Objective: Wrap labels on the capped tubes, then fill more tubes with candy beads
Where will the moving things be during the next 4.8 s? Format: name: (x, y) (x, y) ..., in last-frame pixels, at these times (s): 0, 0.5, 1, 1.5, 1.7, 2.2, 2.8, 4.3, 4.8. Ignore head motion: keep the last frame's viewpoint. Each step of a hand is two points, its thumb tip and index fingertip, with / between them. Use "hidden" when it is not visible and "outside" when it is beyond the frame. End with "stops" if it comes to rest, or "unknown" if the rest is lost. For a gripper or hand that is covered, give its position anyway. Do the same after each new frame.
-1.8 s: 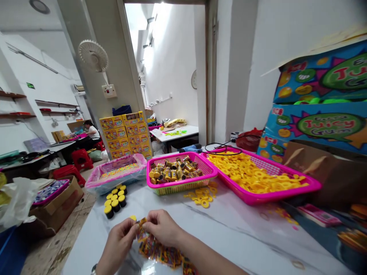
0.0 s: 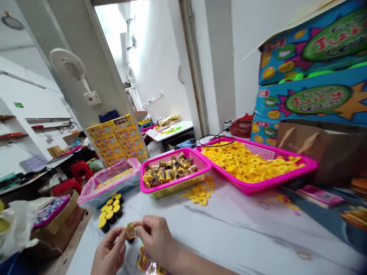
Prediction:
black tube with yellow cap: (131, 238) (131, 238) (131, 238) (131, 238) (131, 238) (131, 213) (123, 226) (115, 230) (116, 233)
yellow printed label sleeve: (132, 229) (133, 231) (132, 231) (126, 233) (109, 230) (118, 228) (118, 231) (110, 236) (110, 236)
left hand: (128, 231)/(127, 233) (130, 234)/(127, 234) (132, 238)/(132, 235) (125, 229)/(126, 237) (109, 223)/(112, 224) (118, 225)/(116, 228) (116, 226)/(115, 227) (105, 226)/(119, 228) (114, 225)/(120, 237)
right hand: (139, 229)/(144, 239) (137, 233)/(143, 243) (138, 234)/(143, 242) (139, 224)/(139, 233) (138, 221)/(140, 214) (127, 219)/(131, 211) (117, 227)/(125, 221) (117, 235)/(116, 225) (117, 237)/(117, 227)

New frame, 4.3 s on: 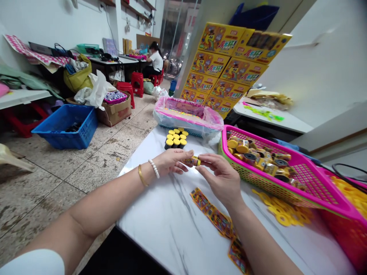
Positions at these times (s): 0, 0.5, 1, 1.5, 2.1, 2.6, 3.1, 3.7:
black tube with yellow cap: (194, 161) (192, 163) (195, 165) (194, 170) (194, 172) (191, 173) (193, 172) hidden
yellow printed label sleeve: (189, 162) (187, 160) (192, 164) (193, 169) (195, 170) (193, 173) (194, 171) hidden
left hand: (198, 153)/(195, 161) (202, 159)/(191, 168) (202, 159)/(192, 163) (202, 156)/(193, 169) (205, 157)/(197, 173) (202, 157)/(192, 174) (204, 158)/(196, 173) (179, 140)/(173, 143)
right hand: (197, 167)/(199, 159) (195, 168)/(197, 161) (200, 162)/(194, 162) (199, 170)/(199, 164) (201, 173)/(204, 171) (196, 177)/(196, 169) (201, 172)/(203, 170) (243, 154)/(258, 141)

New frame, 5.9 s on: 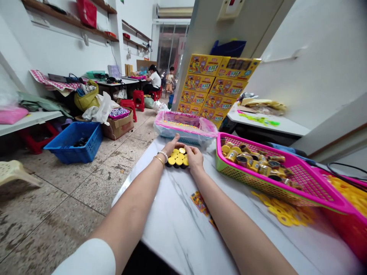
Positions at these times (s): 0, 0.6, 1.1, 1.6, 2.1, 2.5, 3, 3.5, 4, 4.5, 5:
bunch of yellow-capped black tubes: (178, 157) (182, 166) stops
yellow printed label sleeve: hidden hidden hidden hidden (199, 196) (198, 204) (193, 167) (197, 167) (192, 169) stops
left hand: (178, 133)/(187, 148) (177, 137)/(183, 149) (185, 145)/(180, 160) (198, 182)/(194, 191) (200, 180)/(192, 187) (206, 198)/(196, 192) (194, 170)/(188, 165) (187, 157)/(182, 162) (189, 159)/(188, 168) (192, 164)/(190, 168) (193, 161)/(187, 173)
right hand: (185, 146)/(186, 147) (190, 151)/(190, 153) (217, 196)/(216, 193) (222, 228)/(224, 230) (204, 194)/(205, 196) (202, 200)/(205, 202) (191, 172)/(190, 178) (200, 162)/(202, 174) (199, 163)/(200, 178) stops

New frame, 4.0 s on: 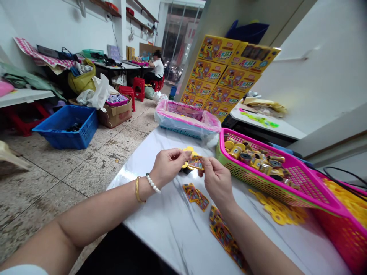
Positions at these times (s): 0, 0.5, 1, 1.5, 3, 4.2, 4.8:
yellow printed label sleeve: (195, 162) (195, 162) (195, 162) (189, 163) (185, 154) (188, 161) (189, 157)
black tube with yellow cap: hidden hidden hidden hidden (199, 156) (192, 162) (193, 158)
left hand: (194, 151)/(190, 161) (196, 157)/(192, 161) (198, 153)/(189, 166) (197, 158)/(190, 160) (182, 149)/(185, 152) (195, 158)/(193, 159) (196, 160)/(193, 156)
right hand: (202, 156)/(201, 172) (201, 158)/(201, 172) (203, 158)/(201, 171) (194, 163)/(194, 173) (202, 157)/(203, 154) (196, 167)/(197, 158) (194, 165)/(197, 161)

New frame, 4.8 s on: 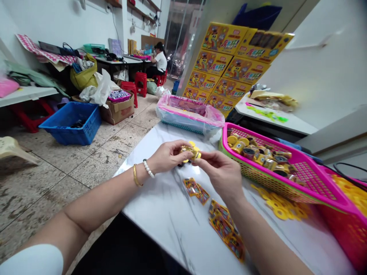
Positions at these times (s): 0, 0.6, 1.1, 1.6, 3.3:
yellow printed label sleeve: (189, 152) (189, 162) (184, 167) (185, 167) (180, 164)
black tube with yellow cap: (193, 154) (192, 162) (185, 168) (186, 168) (179, 162)
left hand: (196, 155)/(193, 152) (198, 151)/(187, 165) stops
right hand: (195, 160)/(198, 156) (197, 162)/(199, 157) (187, 173)/(187, 168) (191, 171)/(193, 168) (166, 173)/(173, 152)

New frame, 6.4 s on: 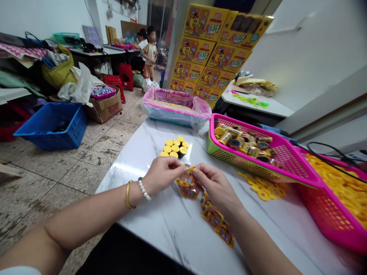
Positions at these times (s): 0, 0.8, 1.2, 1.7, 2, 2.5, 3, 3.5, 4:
yellow printed label sleeve: (188, 175) (188, 169) (186, 159) (172, 189) (178, 186) (185, 184) (193, 177) stops
black tube with yellow cap: hidden hidden hidden (189, 157) (203, 173) stops
left hand: (189, 168)/(183, 173) (193, 171)/(190, 175) (185, 164)/(184, 165) (183, 160)/(181, 164) (178, 201)/(177, 188) (188, 181)/(185, 184) (193, 170)/(185, 174) (193, 164)/(186, 176) (196, 178)/(189, 181)
right hand: (190, 169)/(193, 179) (194, 168)/(194, 182) (189, 153)/(187, 145) (187, 159)/(188, 152) (203, 170)/(203, 165) (210, 169)/(209, 162) (197, 180)/(199, 186) (200, 175)/(200, 185) (202, 175)/(199, 175)

